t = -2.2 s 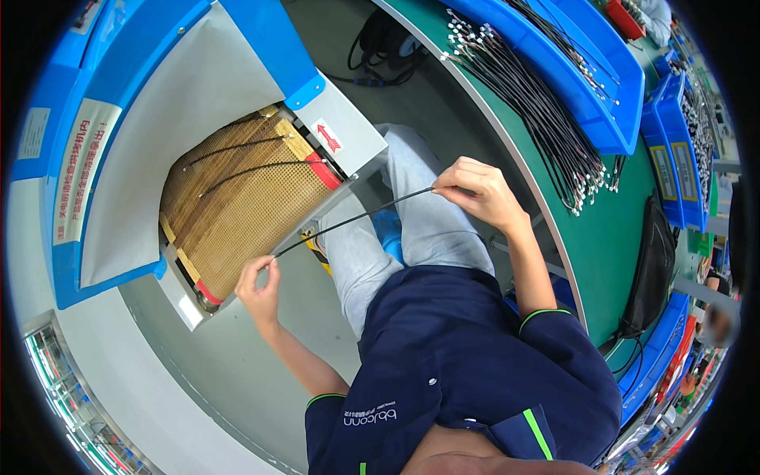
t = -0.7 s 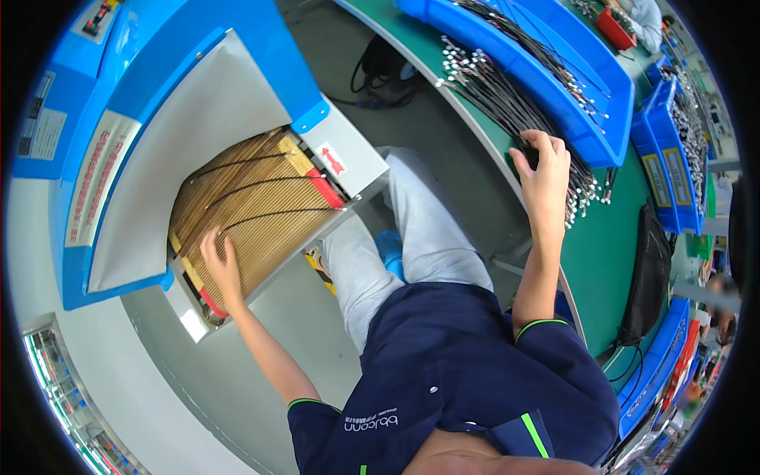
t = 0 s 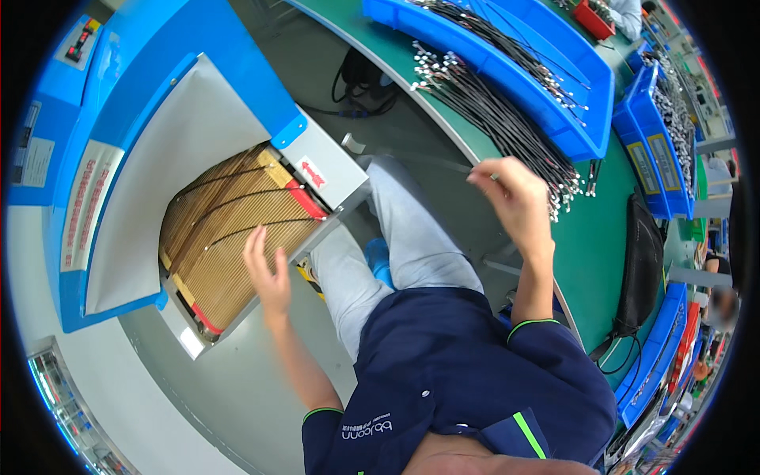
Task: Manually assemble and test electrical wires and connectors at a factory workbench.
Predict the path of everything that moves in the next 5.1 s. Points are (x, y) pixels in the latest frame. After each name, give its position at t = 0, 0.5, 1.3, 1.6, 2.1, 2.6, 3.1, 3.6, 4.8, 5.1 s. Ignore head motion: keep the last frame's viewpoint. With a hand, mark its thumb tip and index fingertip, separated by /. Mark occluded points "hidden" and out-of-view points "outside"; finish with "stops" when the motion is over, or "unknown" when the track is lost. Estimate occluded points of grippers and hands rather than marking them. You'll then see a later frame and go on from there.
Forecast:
black cable with metal connectors: (457, 170) (423, 229) (413, 231) (413, 230) (413, 228) (412, 227) (371, 233) (344, 238) stops
left hand: (276, 249)/(264, 230) (346, 260)/(341, 254) (357, 268)/(349, 262) (351, 263)/(344, 255) (352, 261)/(346, 252) (349, 263)/(344, 255) (290, 272)/(285, 265) (268, 280)/(264, 277) unknown
right hand: (476, 178)/(480, 170) (373, 256)/(367, 244) (367, 257)/(365, 250) (365, 254)/(365, 245) (369, 256)/(367, 246) (370, 256)/(369, 246) (418, 225)/(418, 216) (426, 214)/(421, 205) (430, 221)/(417, 213) (419, 217)/(413, 206)

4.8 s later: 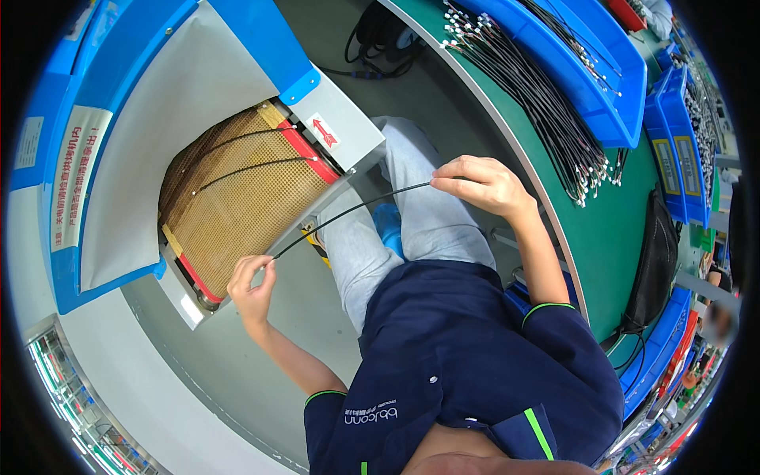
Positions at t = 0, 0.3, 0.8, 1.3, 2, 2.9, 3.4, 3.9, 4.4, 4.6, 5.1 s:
black cable with metal connectors: (353, 208) (351, 210) (349, 218) (346, 224) (299, 217) (250, 182) stops
black cable with metal connectors: hidden hidden hidden hidden hidden hidden hidden (535, 91) (457, 167) (472, 189) (478, 188)
right hand: (450, 190)/(438, 181) (438, 185)/(434, 173) (434, 190)/(437, 181) (431, 199)/(437, 189) (394, 199)/(400, 191) (427, 129)/(430, 117) (539, 114)/(550, 114) (560, 116)/(564, 103) (488, 165)/(482, 154) (446, 212)/(424, 195) (412, 224)/(401, 215)

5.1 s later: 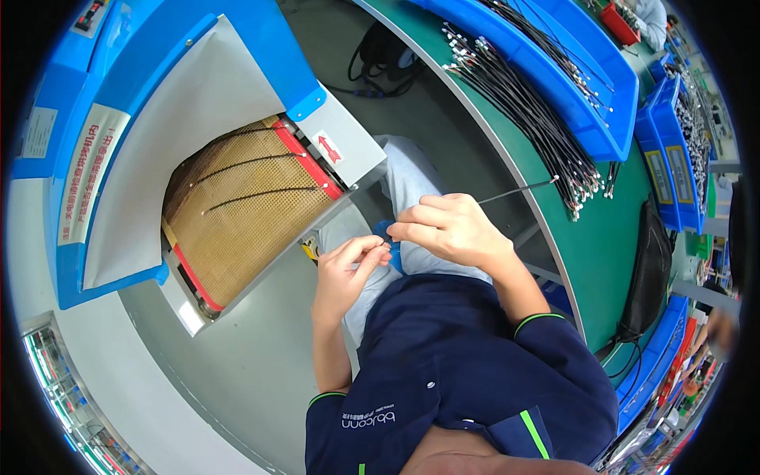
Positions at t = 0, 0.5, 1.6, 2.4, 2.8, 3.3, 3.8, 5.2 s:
black cable with metal connectors: (475, 204) (472, 199) (411, 214) (345, 221) (336, 225) (277, 212) (263, 197) (263, 197)
left hand: (381, 248)/(382, 242) (380, 248)/(376, 240) (319, 244)/(315, 240) (253, 265)/(250, 262) (252, 263)/(249, 262) (223, 227)/(219, 225) (214, 229)/(204, 218) (315, 237)/(315, 233)
right hand: (412, 238)/(402, 229) (408, 242)/(403, 236) (409, 224)/(408, 212) (425, 201)/(428, 194) (420, 207)/(424, 202) (346, 207)/(348, 202) (501, 111)/(503, 95) (441, 210)/(442, 198)

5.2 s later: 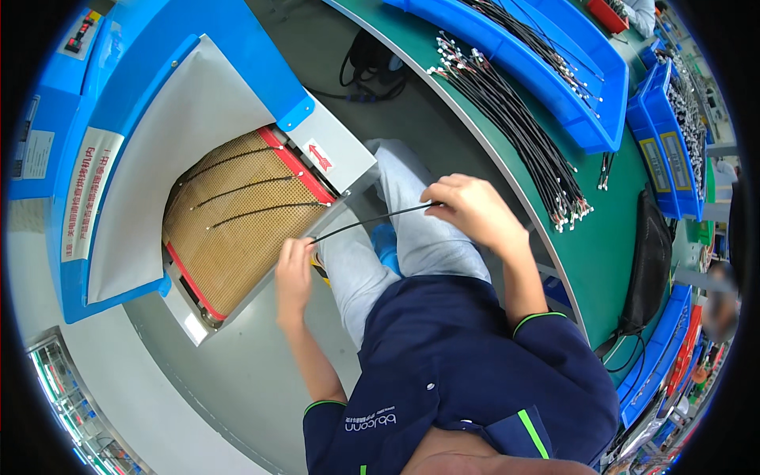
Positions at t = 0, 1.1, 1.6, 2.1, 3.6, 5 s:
black cable with metal connectors: (389, 214) (412, 215) (400, 226) (400, 224) (337, 238) (270, 210)
left hand: (310, 246)/(310, 242) (351, 254)/(344, 246) (352, 253)/(348, 248) (349, 256)/(348, 249) (269, 277)/(265, 274) (215, 237)/(213, 231)
right hand: (432, 213)/(432, 202) (366, 245)/(362, 239) (369, 248)/(361, 243) (372, 244)/(368, 237) (420, 212)/(417, 204) (348, 195)/(350, 178)

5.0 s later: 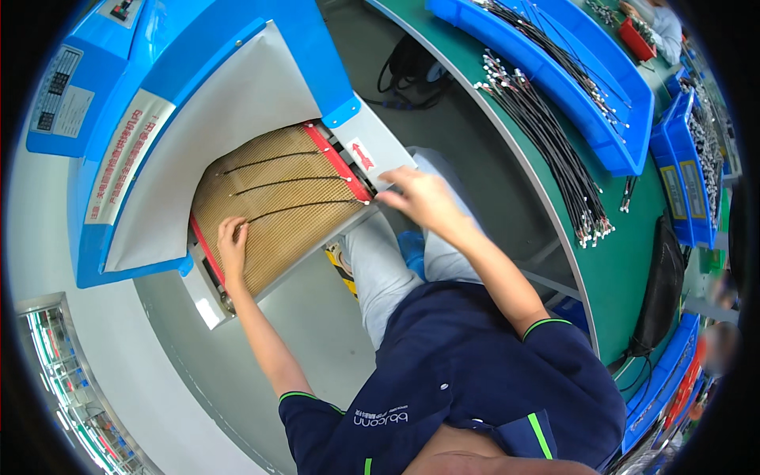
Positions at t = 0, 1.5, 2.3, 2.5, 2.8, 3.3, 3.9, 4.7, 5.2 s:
black cable with metal connectors: (303, 204) (305, 189) stops
black cable with metal connectors: hidden (453, 213) (445, 223) (447, 228) (447, 228) (444, 227) (453, 228) (431, 222) (400, 216)
left hand: (243, 226)/(240, 220) (373, 247)/(375, 238) (384, 250)/(381, 242) (384, 248)/(382, 238) (385, 250)/(384, 242) (381, 250)/(381, 244) (387, 246)/(383, 235) (363, 246)/(362, 240) (319, 251)/(314, 247)
right hand: (384, 195)/(387, 179) (409, 235)/(403, 231) (399, 250)/(393, 241) (401, 247)/(399, 237) (403, 248)/(399, 240) (404, 245)/(401, 238) (404, 246)/(400, 239) (419, 232)/(417, 221) (446, 211)/(444, 203)

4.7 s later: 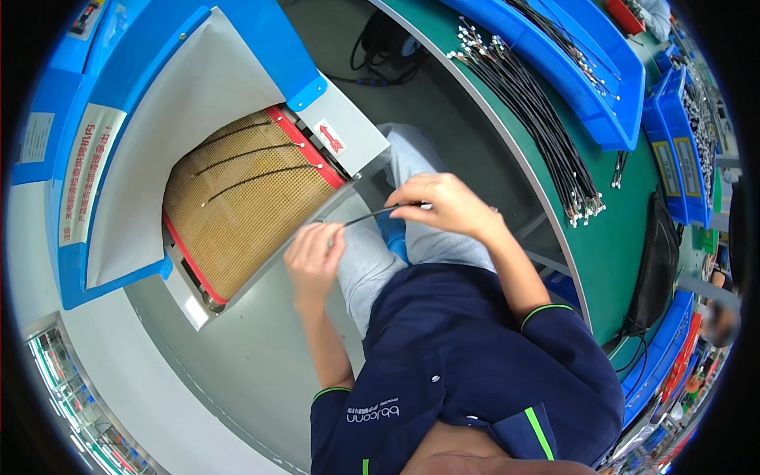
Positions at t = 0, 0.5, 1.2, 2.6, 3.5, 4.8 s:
black cable with metal connectors: (410, 204) (377, 199) (357, 205) (266, 193) stops
left hand: (339, 233)/(337, 227) (295, 240)/(290, 237) (274, 253)/(270, 250) (220, 219)/(208, 208) (258, 244)/(244, 230) (321, 237)/(322, 231)
right hand: (397, 215)/(395, 204) (426, 191)/(424, 183) (435, 182)/(436, 175) (375, 221)/(365, 208) (567, 138)/(571, 134) (443, 194)/(436, 185)

